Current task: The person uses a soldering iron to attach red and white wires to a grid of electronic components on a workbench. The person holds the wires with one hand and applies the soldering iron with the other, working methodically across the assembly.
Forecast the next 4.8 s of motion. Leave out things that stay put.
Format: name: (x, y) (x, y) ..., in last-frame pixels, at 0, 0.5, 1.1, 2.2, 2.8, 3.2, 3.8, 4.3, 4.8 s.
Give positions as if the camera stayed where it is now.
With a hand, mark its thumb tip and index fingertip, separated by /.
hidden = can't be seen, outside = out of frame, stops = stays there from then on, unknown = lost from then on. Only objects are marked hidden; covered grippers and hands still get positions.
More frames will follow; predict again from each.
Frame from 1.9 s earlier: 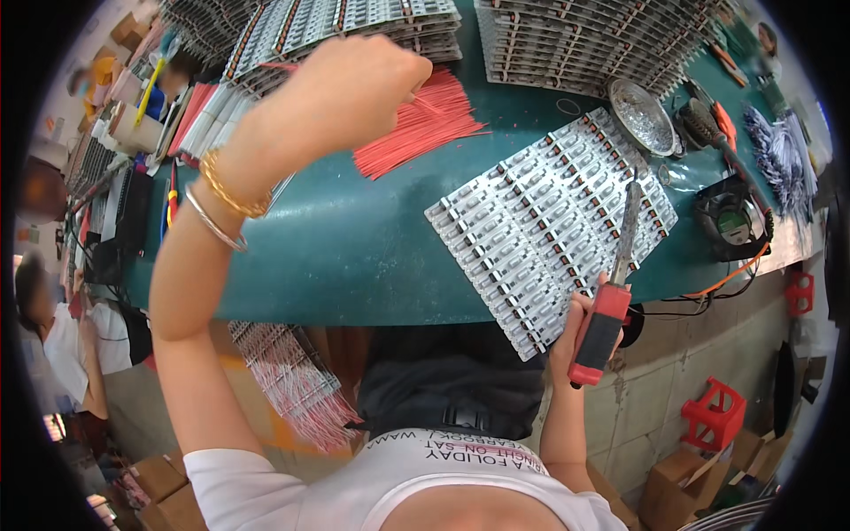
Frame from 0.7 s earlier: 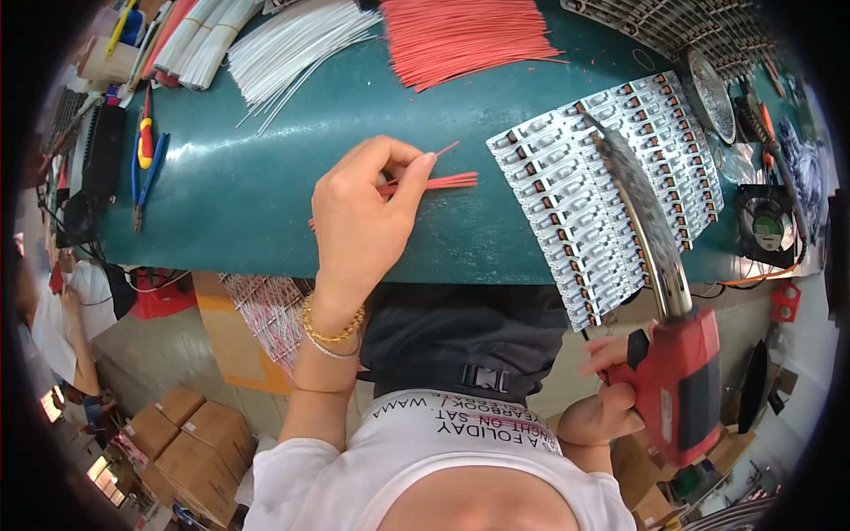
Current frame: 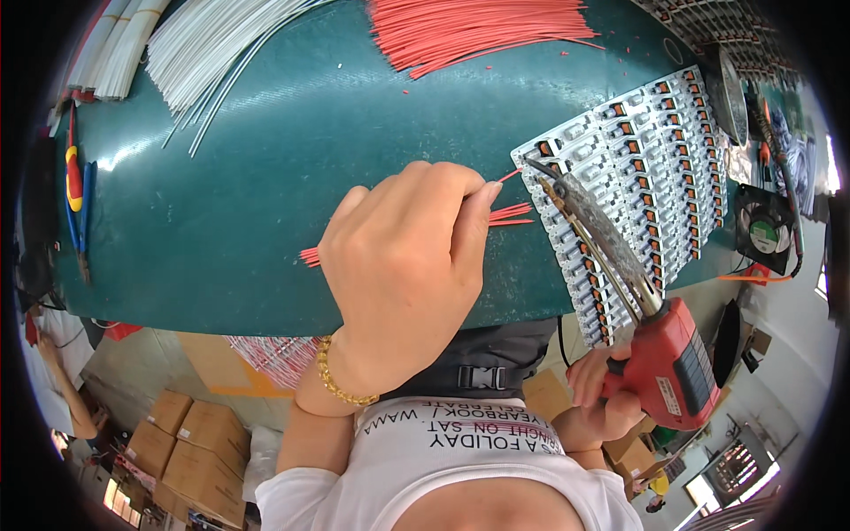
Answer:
red soldering gun: (659, 323) (653, 332) (663, 342) (643, 336) (657, 339) (646, 349) (652, 349) (638, 330) (652, 348)
bunch of red wires: (414, 234) (414, 234) (432, 241) stops
left hand: (475, 192)/(468, 196) (470, 192)/(462, 201) (490, 222)/(488, 222) (479, 199)/(473, 209) (487, 208)/(483, 212) (489, 223)/(487, 223) (488, 217)/(483, 216) (496, 220)/(489, 222) (492, 217)/(486, 216)
right hand: (630, 399)/(617, 343) (623, 400)/(605, 338) (626, 419)/(622, 330) (626, 405)/(609, 343) (625, 418)/(620, 331) (619, 424)/(613, 345) (623, 426)/(618, 342) (620, 404)/(606, 349) (620, 421)/(619, 343)

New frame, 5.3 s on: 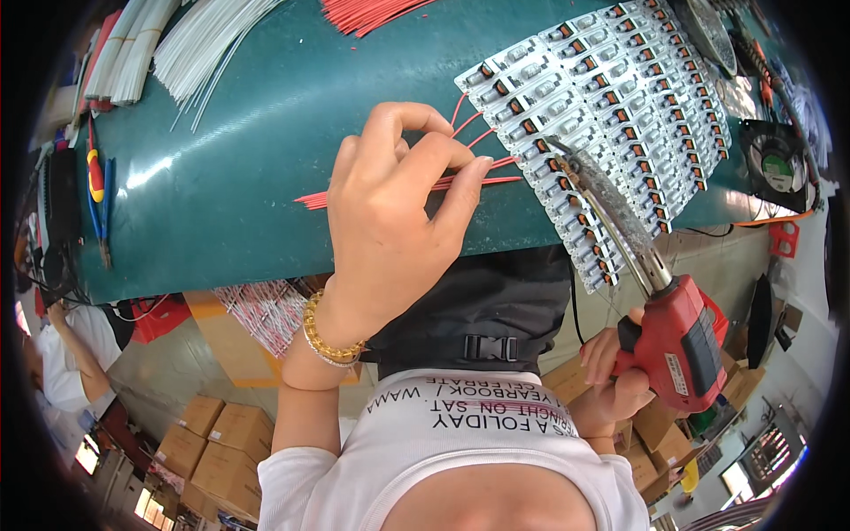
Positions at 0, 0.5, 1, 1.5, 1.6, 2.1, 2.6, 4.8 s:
red soldering gun: (667, 300) (657, 295) (663, 300) (646, 307) (645, 310) (641, 304) (658, 312) (651, 340)
left hand: (463, 165)/(455, 162) (463, 161)/(454, 157) (463, 169)/(460, 162) (474, 181)/(471, 180) (475, 181)/(471, 180) (473, 180)/(466, 177) (475, 193)/(473, 186) unknown
right hand: (638, 388)/(632, 300) (643, 363)/(622, 312) (633, 389)/(625, 298) (623, 383)/(614, 322) (620, 386)/(613, 324) (620, 388)/(615, 306) (631, 392)/(622, 302) (620, 409)/(623, 341)

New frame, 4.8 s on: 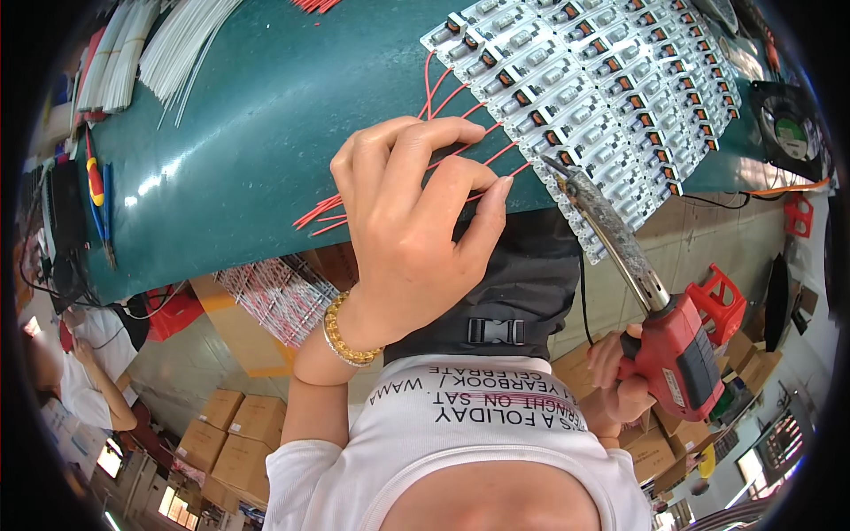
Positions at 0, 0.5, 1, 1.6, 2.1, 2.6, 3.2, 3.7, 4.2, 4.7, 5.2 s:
red soldering gun: (665, 319) (657, 318) (692, 299) (702, 294) (707, 332) (663, 318) (668, 326) (672, 339) (656, 335) stops
bunch of red wires: hidden (401, 164) (393, 142) stops
small bunch of red wires: hidden hidden hidden hidden (441, 149) (471, 223) (468, 224) (470, 241) stops
right hand: (631, 395)/(636, 320) (625, 391)/(631, 324) (661, 376)/(654, 287) (676, 358)/(669, 289) (665, 395)/(671, 308) (636, 394)/(626, 331) (636, 402)/(634, 315) (642, 411)/(639, 328) (628, 401)/(628, 336) (629, 399)/(631, 321) (633, 403)/(635, 323)

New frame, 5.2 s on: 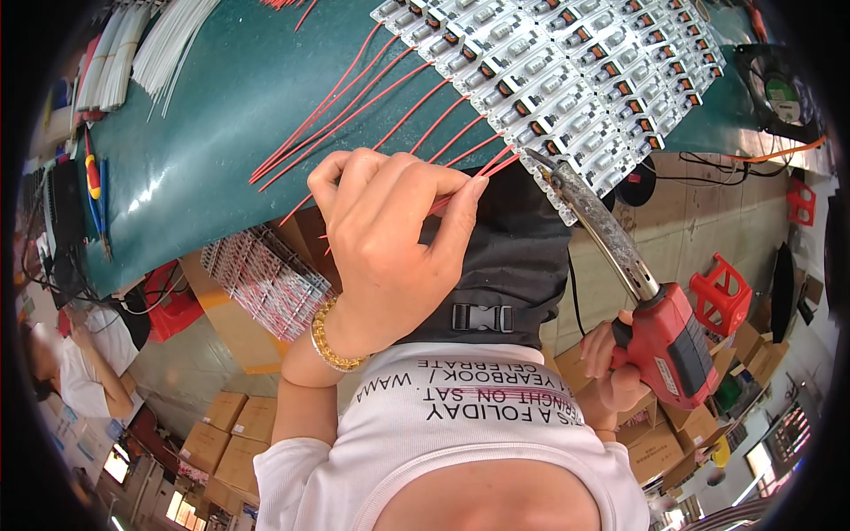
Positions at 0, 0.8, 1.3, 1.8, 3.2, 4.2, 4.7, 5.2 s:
red soldering gun: (656, 308) (654, 306) (649, 302) (653, 306) (659, 332) (646, 326) (671, 331) (648, 332)
small bunch of red wires: (434, 207) (427, 207) (426, 208) hidden (438, 221) (438, 224) (450, 226) (460, 230)
right hand: (627, 384)/(625, 296) (627, 384)/(615, 309) (627, 379)/(616, 297) (626, 381)/(622, 296) (631, 401)/(626, 323) (620, 393)/(621, 309) (636, 406)/(633, 316) (623, 397)/(616, 329)

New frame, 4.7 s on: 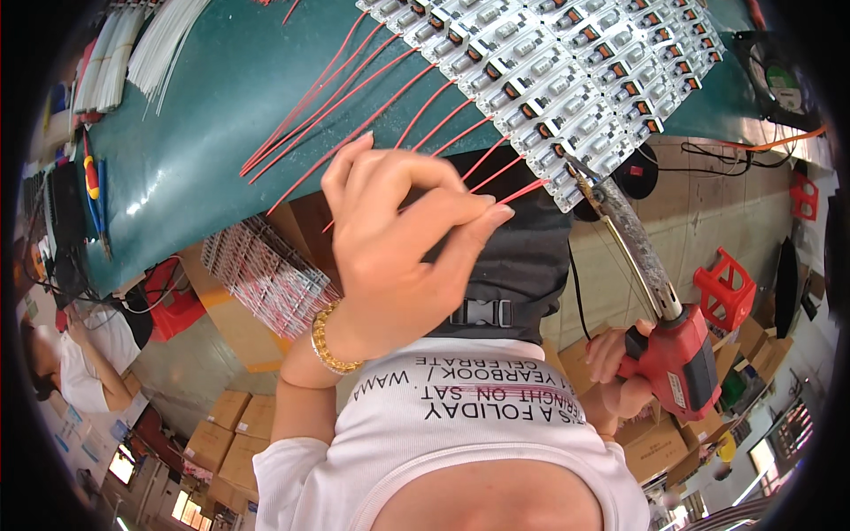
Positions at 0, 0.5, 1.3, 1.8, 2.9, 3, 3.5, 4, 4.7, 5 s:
red soldering gun: (676, 327) (653, 328) (668, 346) (657, 340) (762, 295) (756, 290) (704, 272) (688, 345) (646, 350) (663, 356)
small bunch of red wires: (444, 215) (454, 219) (462, 223) (461, 223) (454, 216) stops
red wire: hidden hidden hidden hidden hidden hidden outside (489, 238) (495, 246) (494, 245)
left hand: (477, 209)/(470, 208) (491, 209)/(481, 210) (503, 220)/(498, 219) (502, 220)/(497, 219) outside outside outside (509, 215)/(511, 212) (515, 232)/(510, 232) (518, 230)/(517, 229)
right hand: (640, 404)/(637, 311) (625, 396)/(620, 324) (638, 412)/(636, 327) (629, 400)/(630, 330) (736, 321)/(741, 298) (717, 315)/(728, 297) (664, 322)/(680, 265) (651, 405)/(655, 325) (624, 407)/(620, 347) (632, 426)/(634, 347)

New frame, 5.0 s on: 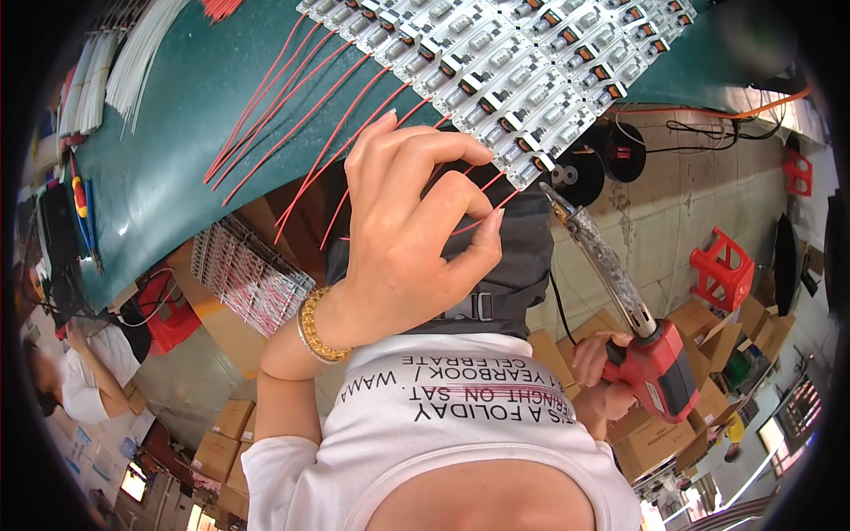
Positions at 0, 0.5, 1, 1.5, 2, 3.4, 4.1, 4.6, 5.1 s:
red soldering gun: (652, 341) (638, 330) (639, 334) (667, 315) (673, 242) hidden (592, 87) (577, 86) (591, 92)
red wire: (453, 232) (452, 234) (447, 239) (440, 245) stops
bunch of white wires: hidden hidden hidden hidden (173, 10) (180, 124) (255, 96) (251, 100) (256, 88)
left hand: (479, 215)/(475, 213) (471, 196)/(468, 186) (465, 194)/(461, 190) (426, 193)/(420, 168) (171, 28)/(164, 25) (192, 78)/(192, 71) (285, 46)/(269, 54) (287, 49)/(267, 57) (284, 58)/(274, 57)
right hand: (622, 417)/(620, 333) (613, 401)/(611, 324) (618, 400)/(608, 328) (630, 381)/(626, 297) (647, 321)/(643, 241) (758, 36)/(754, 47) (594, 255)/(574, 139) (570, 235)/(562, 156) (573, 264)/(564, 133)

